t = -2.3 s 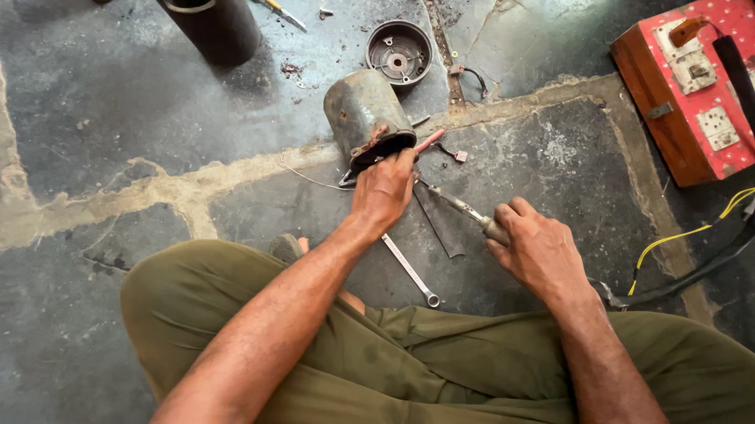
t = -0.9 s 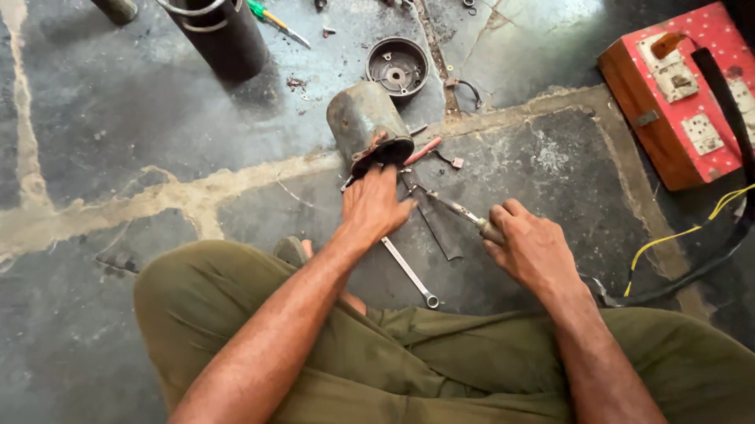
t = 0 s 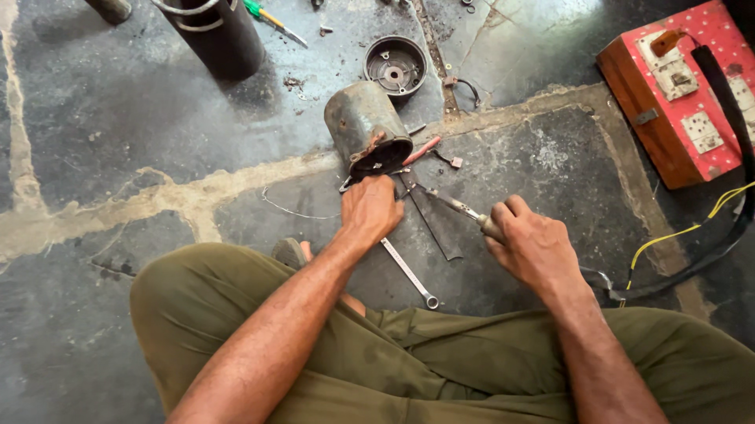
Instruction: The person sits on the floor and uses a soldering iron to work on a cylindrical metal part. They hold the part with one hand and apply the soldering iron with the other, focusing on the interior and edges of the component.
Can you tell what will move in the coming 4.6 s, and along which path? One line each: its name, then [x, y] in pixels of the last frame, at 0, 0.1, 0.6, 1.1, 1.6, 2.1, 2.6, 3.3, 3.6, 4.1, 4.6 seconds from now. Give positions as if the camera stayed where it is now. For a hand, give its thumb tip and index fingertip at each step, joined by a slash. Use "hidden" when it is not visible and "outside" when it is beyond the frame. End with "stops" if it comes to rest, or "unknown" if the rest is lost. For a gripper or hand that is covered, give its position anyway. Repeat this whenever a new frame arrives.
soldering iron: [480, 219] [479, 219] [484, 218] [480, 219] [507, 194] [528, 182] [529, 181] [499, 207] [495, 216] [494, 220] [490, 225]
carbon brush with lead: hidden hidden hidden hidden [404, 189] [459, 225] [475, 210] hidden hidden hidden hidden
left hand: [400, 202]/[386, 196] [398, 203]/[385, 195] [396, 201]/[385, 194] [397, 199]/[385, 191] [416, 197]/[407, 188] [458, 197]/[464, 204] [474, 200]/[485, 202] [408, 210]/[397, 206] [410, 208]/[397, 203] stops
right hand: [487, 241]/[499, 222] [486, 242]/[498, 223] [491, 237]/[503, 222] [488, 242]/[499, 223] [509, 218]/[526, 199] [530, 207]/[548, 185] [530, 205]/[550, 183] [507, 227]/[517, 210] [504, 237]/[515, 221] [505, 244]/[513, 224] [501, 244]/[511, 231]

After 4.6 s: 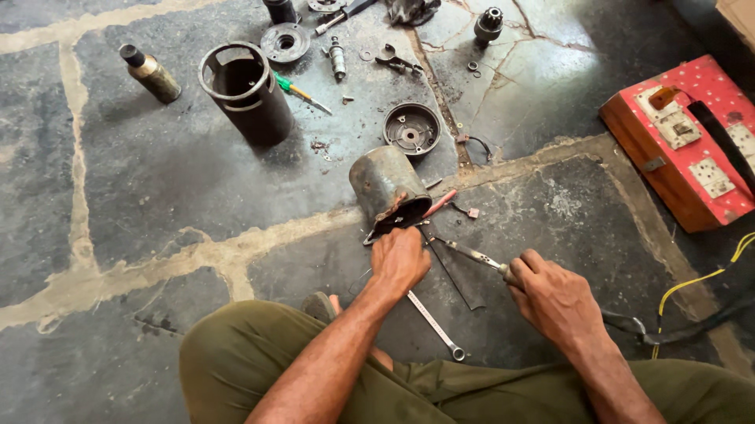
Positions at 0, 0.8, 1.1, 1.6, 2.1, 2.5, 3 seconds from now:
soldering iron: [499, 269] [493, 270] [494, 270] [494, 270] [494, 270] [512, 253] [511, 254]
right hand: [512, 287]/[520, 274] [506, 290]/[509, 279] [506, 290]/[509, 279] [508, 291]/[510, 280] [509, 292]/[510, 280] [521, 277]/[533, 264] [517, 277]/[530, 259]

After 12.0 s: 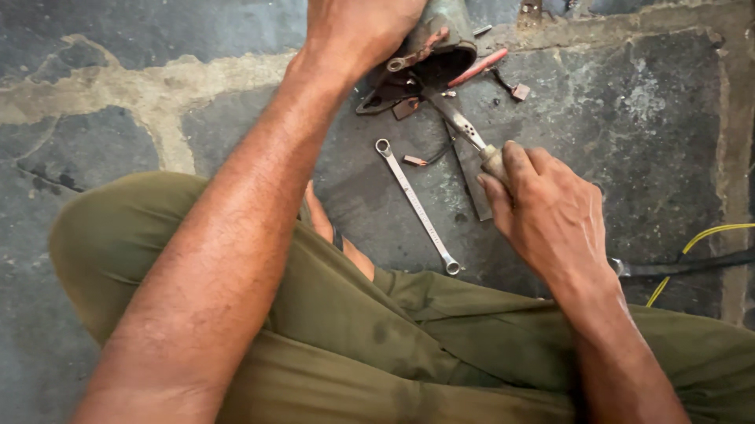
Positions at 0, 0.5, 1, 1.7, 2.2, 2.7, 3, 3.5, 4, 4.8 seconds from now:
soldering iron: [485, 150] [481, 149] [495, 164] [516, 172] [516, 161] [492, 160] [499, 156] [499, 153] [503, 150] [477, 175]
right hand: [488, 182]/[505, 152] [484, 179]/[503, 153] [498, 192]/[514, 171] [518, 200]/[534, 177] [518, 193]/[541, 157] [493, 189]/[513, 155] [498, 184]/[517, 156] [503, 180]/[519, 159] [504, 178]/[522, 160] [480, 202]/[495, 179]

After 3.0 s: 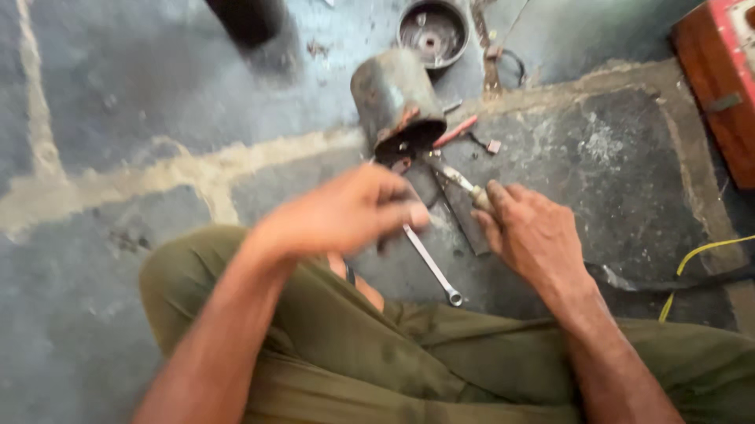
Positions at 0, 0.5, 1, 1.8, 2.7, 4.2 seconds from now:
soldering iron: [475, 192] [477, 190] [479, 188] [466, 211] [469, 206] [473, 196]
thin solder wire: hidden hidden hidden hidden [368, 250] [410, 291]
left hand: [419, 222]/[412, 233] [397, 321]/[394, 327] [383, 308]/[379, 310] [444, 302]/[448, 308] [353, 200]/[358, 200] [376, 187]/[369, 177]
right hand: [479, 214]/[490, 191] [483, 211]/[494, 193] [484, 210]/[497, 195] [471, 233]/[482, 213] [470, 226]/[484, 218] [473, 217]/[488, 199]

